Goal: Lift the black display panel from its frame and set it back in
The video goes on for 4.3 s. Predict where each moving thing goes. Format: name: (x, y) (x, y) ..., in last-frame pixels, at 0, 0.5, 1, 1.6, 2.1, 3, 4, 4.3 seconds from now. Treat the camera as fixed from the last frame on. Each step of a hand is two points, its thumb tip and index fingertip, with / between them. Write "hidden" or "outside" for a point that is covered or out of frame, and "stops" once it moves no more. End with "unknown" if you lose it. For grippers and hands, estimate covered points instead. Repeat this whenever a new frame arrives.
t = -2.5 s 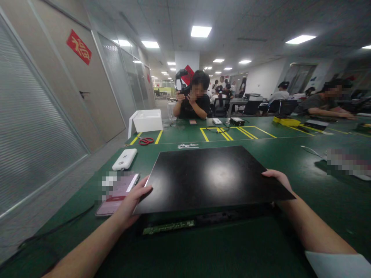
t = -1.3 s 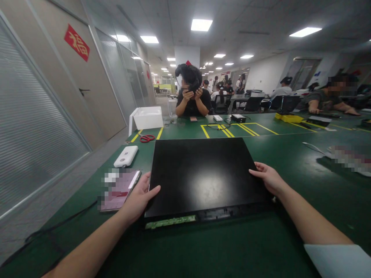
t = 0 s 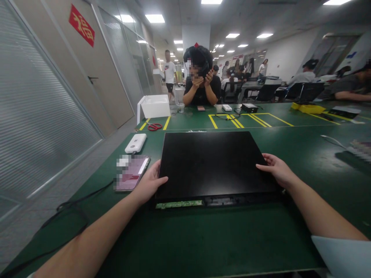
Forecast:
black display panel: (212, 161) (211, 162) (212, 162) (212, 162) (211, 164) (210, 168) stops
right hand: (254, 165)/(259, 156) (254, 166)/(259, 157) (254, 166)/(260, 157) (254, 165)/(259, 157) (253, 165)/(258, 158) (253, 165)/(256, 158) (255, 163)/(256, 156) (261, 161)/(260, 155)

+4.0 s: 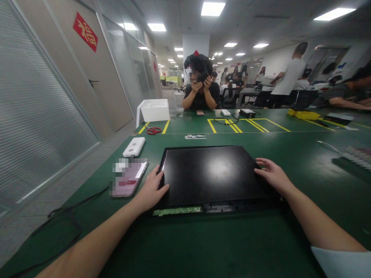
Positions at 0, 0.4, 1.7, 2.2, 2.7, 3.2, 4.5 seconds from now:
left hand: (168, 185)/(166, 173) (168, 184)/(166, 173) (166, 184)/(167, 173) (165, 182)/(163, 170) (158, 179)/(163, 169) (162, 174)/(160, 162) (165, 174)/(166, 165)
right hand: (254, 169)/(255, 161) (260, 166)/(258, 160) (257, 168)/(254, 166) (260, 169)/(256, 166) (257, 171)/(253, 167) stops

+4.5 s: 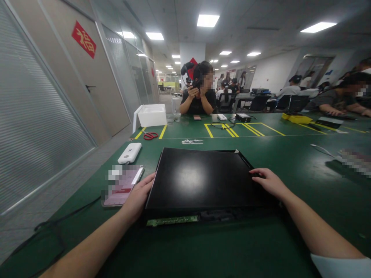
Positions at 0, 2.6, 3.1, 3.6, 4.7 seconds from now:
left hand: (161, 181)/(162, 172) (161, 183)/(163, 171) (160, 181)/(162, 169) (159, 183)/(159, 165) (157, 184)/(157, 165)
right hand: (253, 177)/(249, 173) (258, 176)/(255, 171) (256, 175)/(254, 168) (257, 172)/(254, 168) (257, 168)/(253, 164)

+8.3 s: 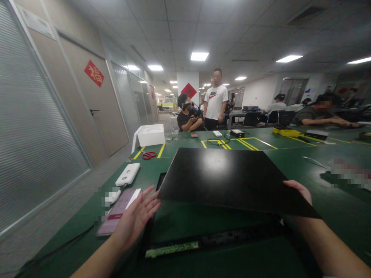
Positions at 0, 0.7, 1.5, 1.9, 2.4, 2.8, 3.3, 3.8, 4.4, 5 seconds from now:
black display panel: (224, 175) (202, 194) (198, 196) (199, 198) (199, 198) (198, 199) (202, 201) (204, 200) stops
left hand: (143, 190)/(154, 187) (150, 200)/(151, 183) (145, 201)/(147, 183) (152, 203)/(151, 186) (152, 204)/(151, 188) (149, 203)/(149, 189) (157, 207)/(154, 193) (162, 205)/(158, 193) stops
right hand: (280, 185)/(276, 179) (264, 185)/(256, 175) (260, 184)/(255, 175) (260, 184)/(256, 178) (260, 184)/(256, 180) (260, 182)/(254, 178) (261, 182)/(254, 179) (261, 182)/(257, 181) (259, 185)/(257, 182) (257, 186)/(256, 186)

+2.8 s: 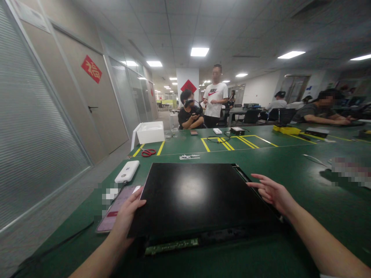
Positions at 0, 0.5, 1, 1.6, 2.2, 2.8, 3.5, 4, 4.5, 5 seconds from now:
black display panel: (196, 196) (200, 198) (202, 198) stops
left hand: (147, 200)/(147, 186) (155, 204)/(152, 190) (160, 203)/(156, 191) (160, 202)/(157, 191) (161, 201)/(158, 191) (163, 206)/(160, 190) stops
right hand: (259, 180)/(252, 176) (259, 180)/(253, 177) (260, 180)/(255, 179) (257, 182)/(255, 180) (255, 184)/(254, 184) (254, 184)/(256, 186) (255, 186)/(254, 187) stops

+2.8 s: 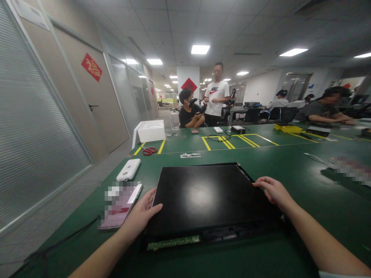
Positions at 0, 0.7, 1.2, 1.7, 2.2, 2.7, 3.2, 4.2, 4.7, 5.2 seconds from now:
left hand: (165, 204)/(161, 188) (166, 203)/(162, 187) (166, 204)/(162, 188) (166, 205)/(163, 188) (166, 205)/(162, 189) (166, 205)/(163, 188) (162, 206)/(159, 192) (163, 209)/(161, 194) stops

